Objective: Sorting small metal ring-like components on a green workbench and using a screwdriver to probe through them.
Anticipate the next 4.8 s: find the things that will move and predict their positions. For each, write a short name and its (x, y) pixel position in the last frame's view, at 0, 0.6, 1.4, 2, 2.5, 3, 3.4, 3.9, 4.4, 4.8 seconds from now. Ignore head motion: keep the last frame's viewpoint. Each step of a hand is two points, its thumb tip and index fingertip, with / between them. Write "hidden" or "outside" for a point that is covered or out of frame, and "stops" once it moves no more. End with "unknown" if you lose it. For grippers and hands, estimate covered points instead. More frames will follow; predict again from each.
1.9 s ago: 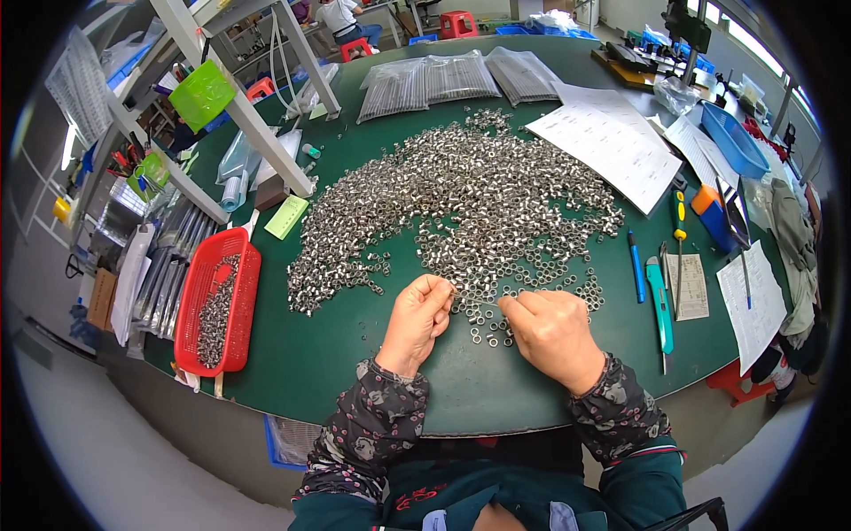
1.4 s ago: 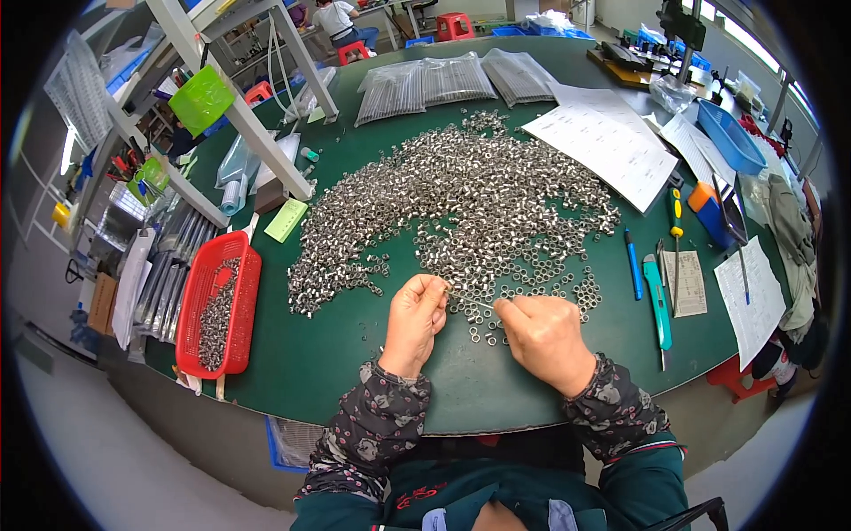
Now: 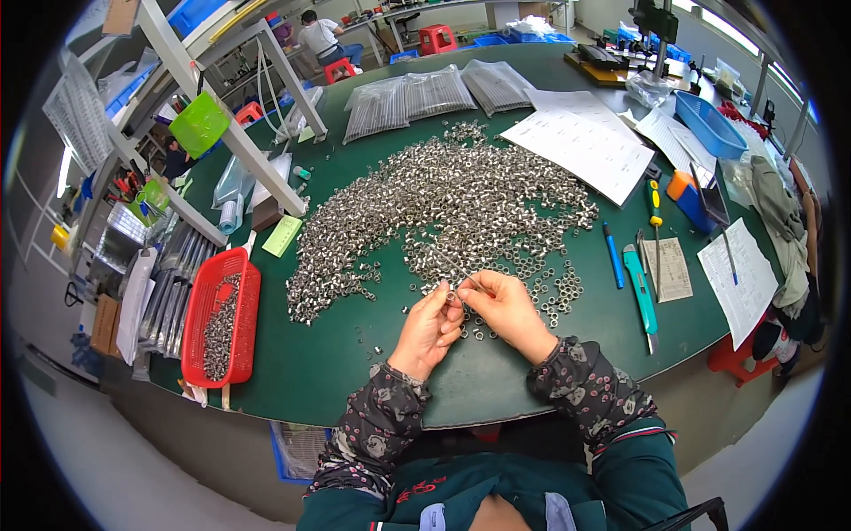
thin metal probe rod: hidden hidden (469, 293) (468, 301) (470, 298) (464, 307) (458, 308) (455, 306) (464, 267) (463, 272)
left hand: (439, 281)/(453, 301) (445, 282)/(459, 303) (422, 281)/(432, 285) (430, 281)/(438, 297) (435, 282)/(441, 302) (434, 285)/(437, 303) (425, 281)/(432, 299) (414, 276)/(426, 293) (426, 281)/(436, 282) (426, 282)/(435, 283)
right hand: (463, 292)/(461, 293) (460, 298)/(463, 300) (491, 297)/(498, 298) (487, 304)/(497, 305) (487, 301)/(498, 302) (495, 324)/(497, 325) (481, 325)/(489, 330) (476, 321)/(485, 329) (478, 291)/(484, 290) (475, 295)/(479, 292)

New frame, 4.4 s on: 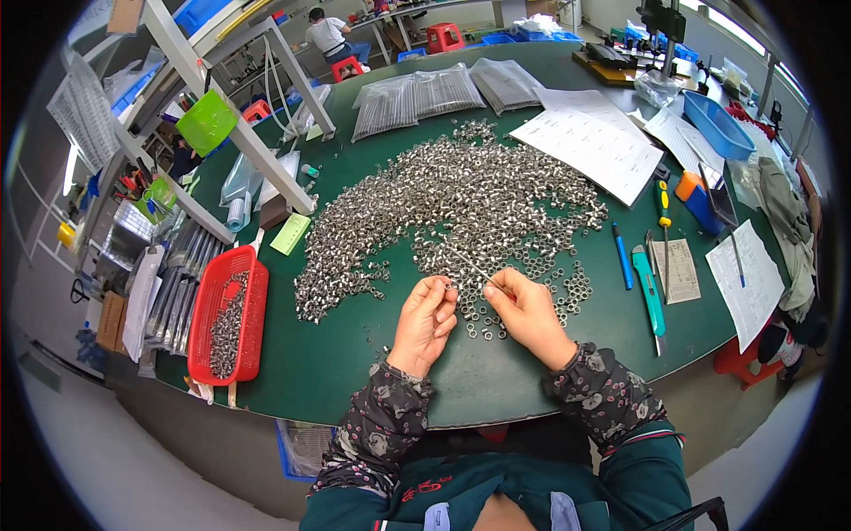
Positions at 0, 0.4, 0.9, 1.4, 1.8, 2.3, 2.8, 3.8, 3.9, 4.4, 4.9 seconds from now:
thin metal probe rod: (473, 267) (472, 272) (478, 266) (491, 242) (559, 249) (510, 305) (494, 303) (493, 302) (494, 298) (511, 286) (510, 287)
small metal ring: (447, 283) (448, 285) (464, 292) (460, 289) (462, 287) (464, 288) (464, 291) (461, 291) stops
left hand: (435, 280)/(444, 282) (435, 282)/(444, 283) (460, 294)/(468, 296) (450, 287)/(457, 289) (451, 288)/(456, 287) (453, 288)/(459, 283) (456, 291)/(459, 286) (451, 287)/(459, 291) (453, 287)/(460, 292) (452, 286)/(458, 287) (452, 287)/(456, 283)
right hand: (487, 291)/(493, 290) (484, 295)/(488, 292) (472, 293)/(487, 299) (510, 269)/(503, 272) (578, 281)/(574, 268) (540, 316)/(541, 311) (519, 310)/(520, 308) (519, 308)/(521, 308) (520, 306)/(521, 306) (532, 298)/(533, 297) unknown

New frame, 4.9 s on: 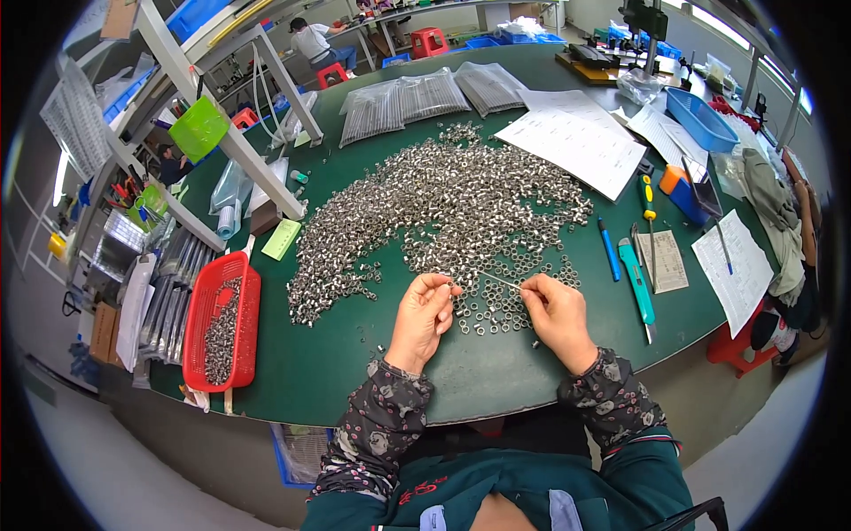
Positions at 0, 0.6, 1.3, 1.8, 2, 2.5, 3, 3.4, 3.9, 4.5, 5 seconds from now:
thin metal probe rod: (501, 283) (500, 284) (585, 258) (581, 250) (504, 216) (176, 56) hidden hidden hidden hidden hidden
small metal ring: (451, 283) (448, 284) (451, 288) hidden hidden hidden hidden hidden hidden hidden (439, 267)
teal-handled tweezers: hidden hidden hidden hidden hidden (190, 99) (190, 99) (186, 105) (168, 106) (494, 184) (495, 266)
left hand: (444, 285)/(447, 281) (440, 284)/(447, 281) (444, 287)/(448, 281) (443, 282)/(449, 277) (470, 280)/(477, 276) (490, 288)/(499, 282) (507, 299)/(512, 287) (516, 286)/(522, 281) (508, 292)/(513, 282) (451, 282)/(459, 277) (427, 267)/(434, 264)

